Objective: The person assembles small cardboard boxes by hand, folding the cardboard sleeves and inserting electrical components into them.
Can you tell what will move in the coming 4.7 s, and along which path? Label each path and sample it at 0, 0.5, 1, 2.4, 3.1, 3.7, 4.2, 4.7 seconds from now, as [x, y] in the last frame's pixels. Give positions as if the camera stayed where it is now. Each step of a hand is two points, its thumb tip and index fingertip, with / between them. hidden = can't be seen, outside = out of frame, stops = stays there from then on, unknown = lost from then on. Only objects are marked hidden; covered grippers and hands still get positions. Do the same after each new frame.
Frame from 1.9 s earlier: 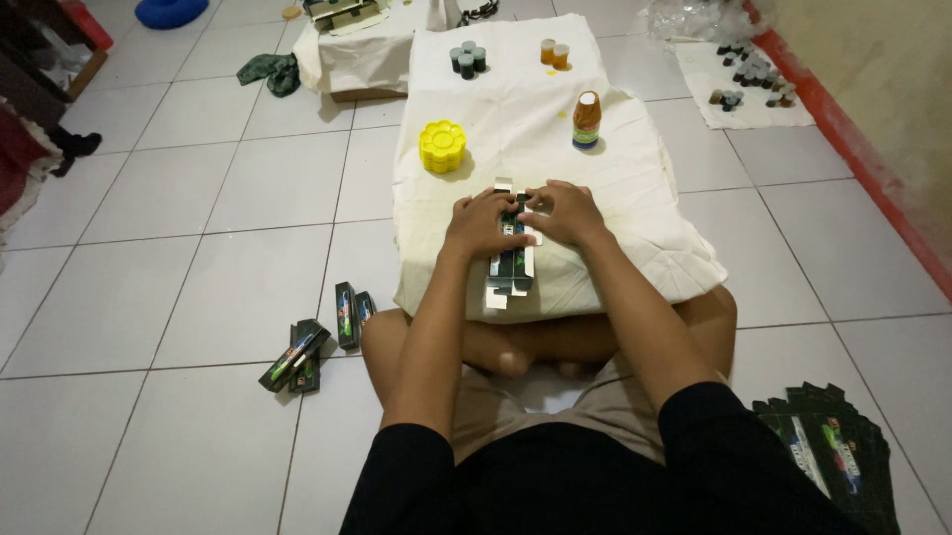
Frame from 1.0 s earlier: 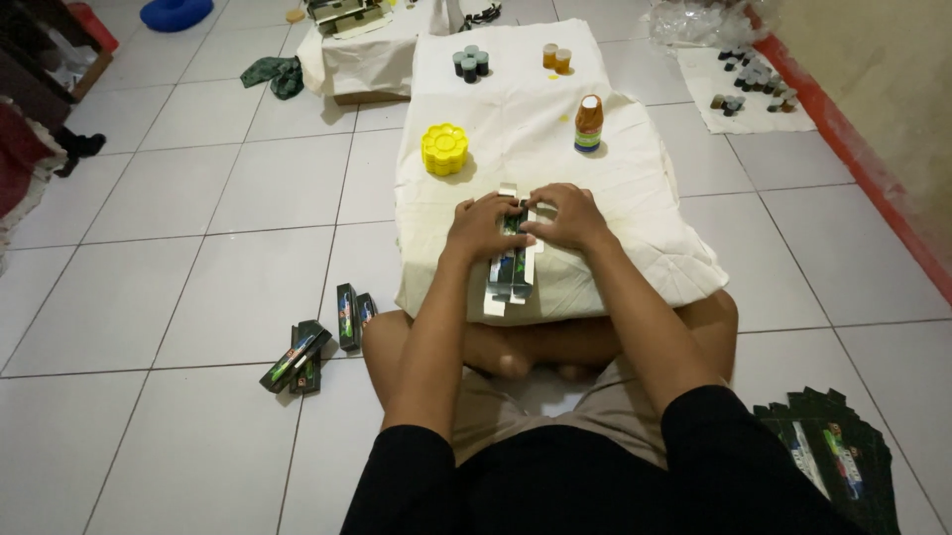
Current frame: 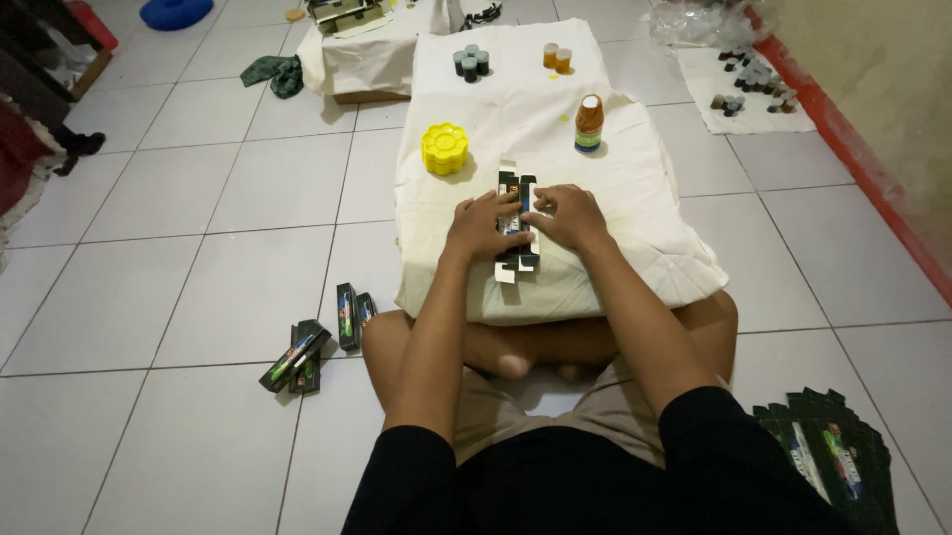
left hand: [535, 237]/[523, 205] [536, 242]/[519, 199] [536, 247]/[517, 200] [511, 216]/[514, 198] stops
right hand: [525, 216]/[538, 206] [518, 227]/[532, 203] [516, 237]/[530, 203] [514, 227]/[531, 208] [513, 239]/[525, 198] stops

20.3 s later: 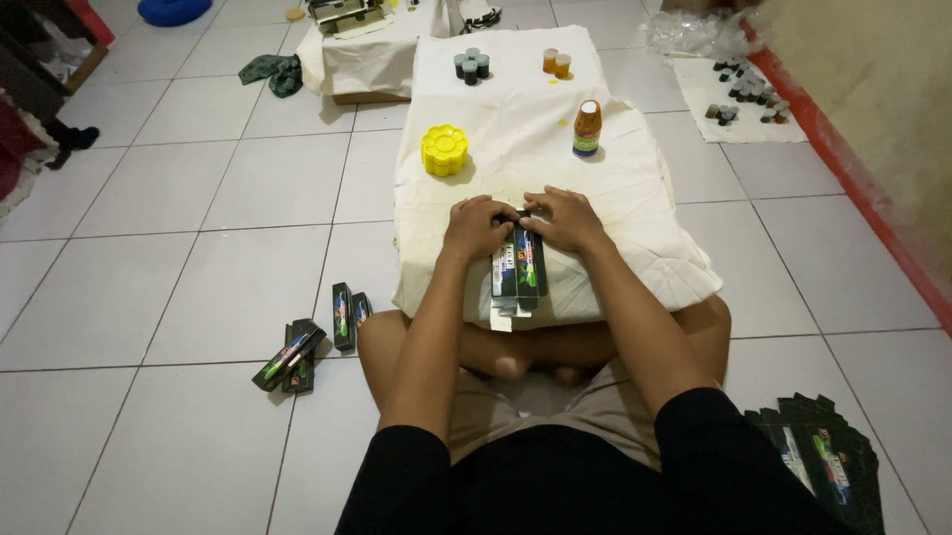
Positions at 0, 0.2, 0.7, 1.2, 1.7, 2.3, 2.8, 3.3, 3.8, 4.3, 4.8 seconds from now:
left hand: [509, 227]/[515, 218] [510, 230]/[515, 218] [511, 229]/[515, 213] [515, 229]/[512, 195] [517, 228]/[510, 198] [516, 223]/[518, 217] stops
right hand: [520, 223]/[527, 209] [519, 224]/[528, 210] [520, 219]/[525, 209] [520, 223]/[523, 204] [527, 221]/[526, 195] [525, 224]/[528, 215] [527, 221]/[533, 215] [531, 206]/[541, 216] [531, 206]/[537, 212] [522, 213]/[528, 213] [526, 206]/[539, 214]

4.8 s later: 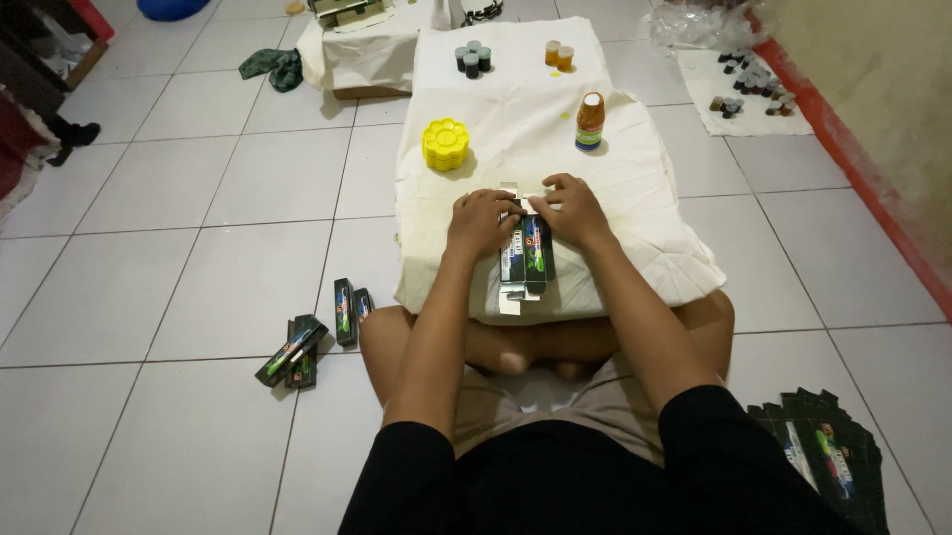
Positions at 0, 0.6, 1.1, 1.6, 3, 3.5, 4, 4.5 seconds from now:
left hand: [516, 219]/[519, 215] [516, 218]/[519, 214] [518, 219]/[519, 213] [524, 220]/[503, 186] [518, 217]/[507, 193] [514, 214]/[516, 210] [515, 214]/[512, 212] [511, 212]/[508, 206]

